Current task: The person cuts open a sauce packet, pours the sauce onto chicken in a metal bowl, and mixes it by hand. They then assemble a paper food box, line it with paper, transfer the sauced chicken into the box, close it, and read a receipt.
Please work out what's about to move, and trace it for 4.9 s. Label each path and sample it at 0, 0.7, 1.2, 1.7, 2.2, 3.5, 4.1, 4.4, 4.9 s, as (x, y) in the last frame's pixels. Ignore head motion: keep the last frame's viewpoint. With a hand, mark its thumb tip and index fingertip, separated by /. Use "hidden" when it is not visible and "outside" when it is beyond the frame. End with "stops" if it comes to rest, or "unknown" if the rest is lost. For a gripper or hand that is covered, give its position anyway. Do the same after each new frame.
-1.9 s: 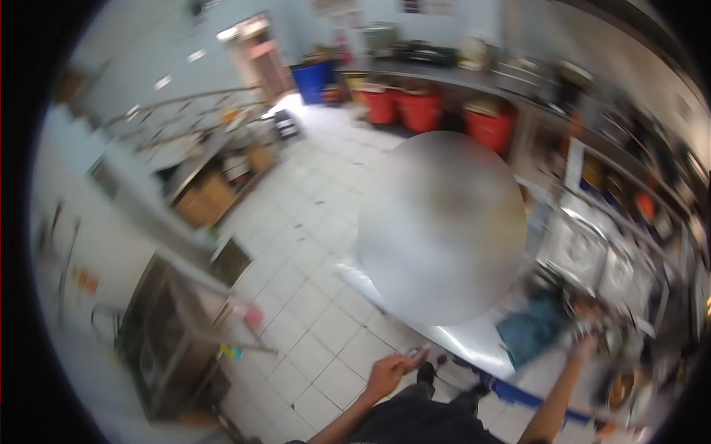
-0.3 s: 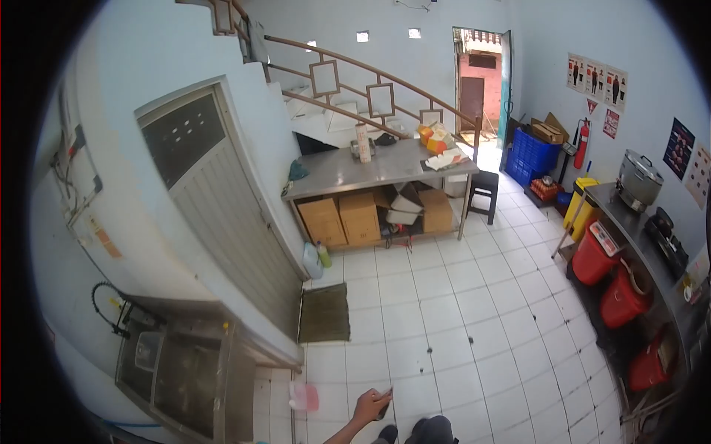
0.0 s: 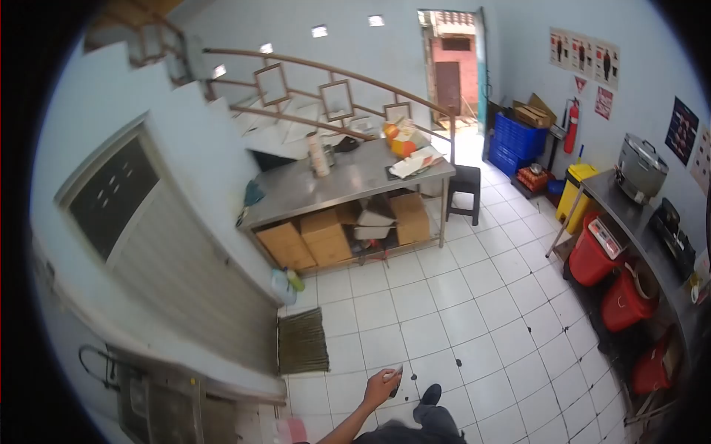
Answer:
plastic packet of dark red sauce: (399, 391) (476, 206) (491, 154) (486, 126) (468, 124) (431, 111) (430, 111) (430, 109) (441, 96)
black-handled scissors: hidden hidden hidden hidden (400, 92) (360, 122) (359, 129) (364, 125) (433, 79)

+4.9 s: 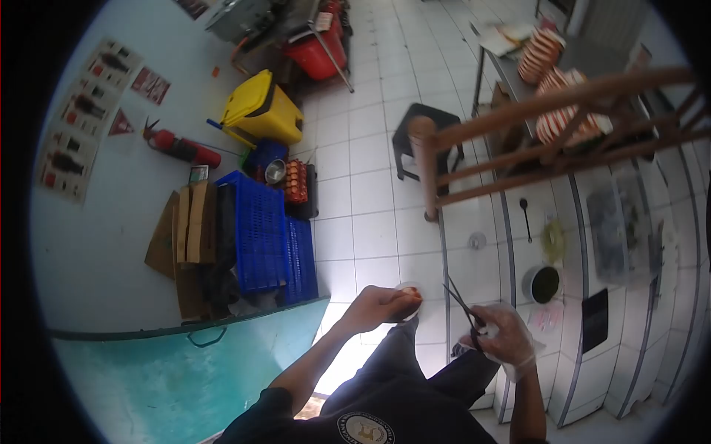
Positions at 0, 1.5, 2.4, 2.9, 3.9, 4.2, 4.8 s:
plastic packet of dark red sauce: (407, 303) (251, 115) (258, 84) (319, 1) outside outside hidden
black-handled scissors: (467, 312) (235, 78) (327, 66) (393, 4) outside outside outside
left hand: (411, 301)/(413, 302) (250, 106)/(257, 114) (258, 80)/(260, 84) outside/(323, 2) outside outside outside
right hand: (461, 343)/(471, 312) (259, 100)/(268, 101) (335, 80)/(346, 79) (397, 17)/(408, 18) outside outside outside

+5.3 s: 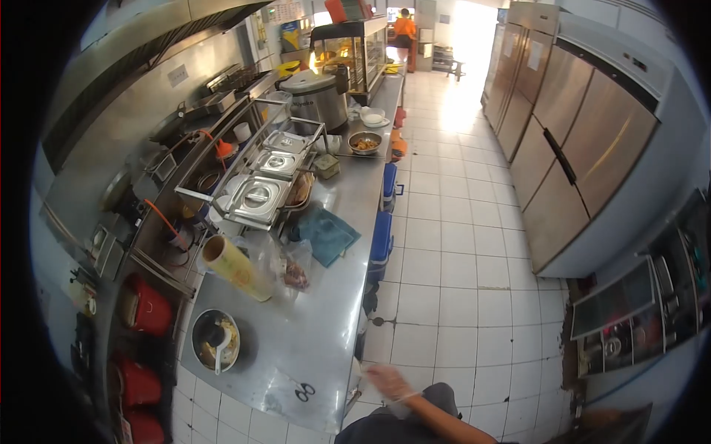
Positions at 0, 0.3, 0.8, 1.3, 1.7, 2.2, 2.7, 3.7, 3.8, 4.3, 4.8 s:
plastic packet of dark red sauce: hidden hidden (425, 172) (389, 154) (387, 151) (397, 150) (395, 152) (387, 153) (385, 149) (363, 155) (339, 175)
left hand: (352, 394)/(347, 400) (393, 350)/(389, 360) (430, 140)/(429, 143) (375, 130)/(376, 135) (369, 130)/(368, 138) (376, 135)/(379, 142) (374, 134)/(375, 141) (368, 134)/(368, 140) (367, 125)/(369, 131) (356, 131)/(355, 135) (333, 151)/(329, 158)
right hand: (368, 374)/(367, 372) (480, 294)/(480, 293) (431, 163)/(418, 152) (389, 132)/(383, 139) (380, 124)/(378, 131) (386, 125)/(386, 134) (385, 130)/(384, 139) (379, 131)/(378, 141) (379, 129)/(377, 140) (371, 131)/(362, 129) (367, 143)/(355, 142)

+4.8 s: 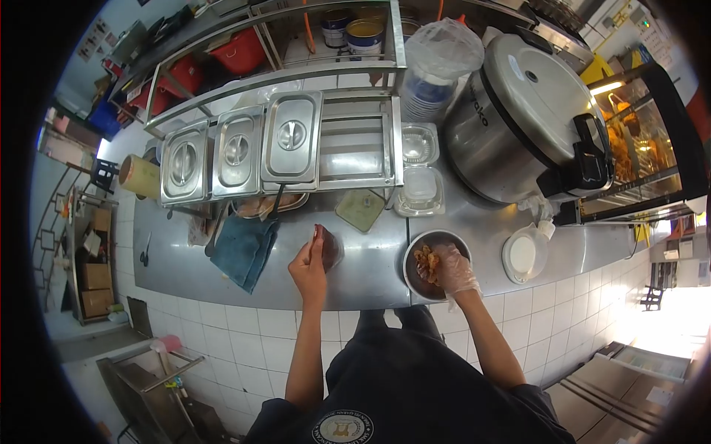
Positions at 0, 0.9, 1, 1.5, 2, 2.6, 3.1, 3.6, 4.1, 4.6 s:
left hand: (320, 239)/(317, 232) (410, 282)/(399, 267) (408, 280)/(399, 263) (409, 278)/(403, 264) stops
right hand: (433, 273)/(433, 247) (430, 276)/(428, 249) (424, 276)/(422, 250) (424, 277)/(418, 255) (427, 270)/(416, 253) (420, 268)/(416, 248) (421, 274)/(415, 255) stops

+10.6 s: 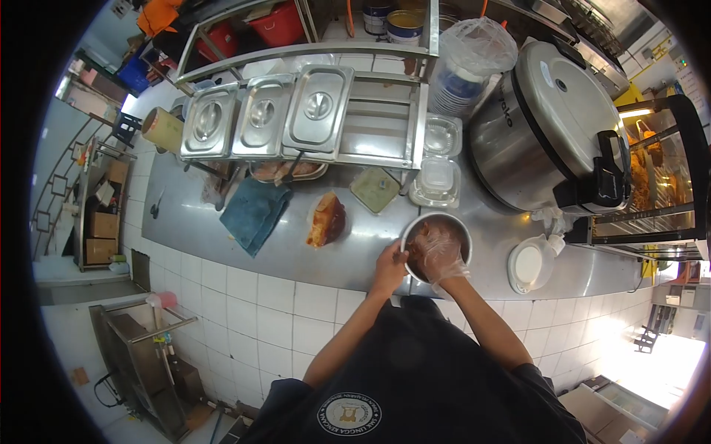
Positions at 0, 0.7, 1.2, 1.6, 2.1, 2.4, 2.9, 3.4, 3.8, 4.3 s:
metal bowl of chicken pieces: (437, 248) (435, 248) (435, 246) (435, 243) (432, 243) (453, 235) stops
left hand: (406, 253)/(404, 239) (405, 247)/(405, 234) (404, 246)/(405, 233) (405, 237)/(407, 225) (403, 241)/(400, 228) (410, 251)/(400, 237) (503, 284)/(501, 284) unknown
right hand: (423, 250)/(421, 233) (427, 255)/(424, 229) (418, 248)/(423, 227) (424, 243)/(430, 220) (445, 246)/(445, 225) (450, 242)/(450, 231) (471, 223)/(454, 223) (482, 224)/(466, 222) (488, 242)/(472, 241) (485, 256)/(471, 256)

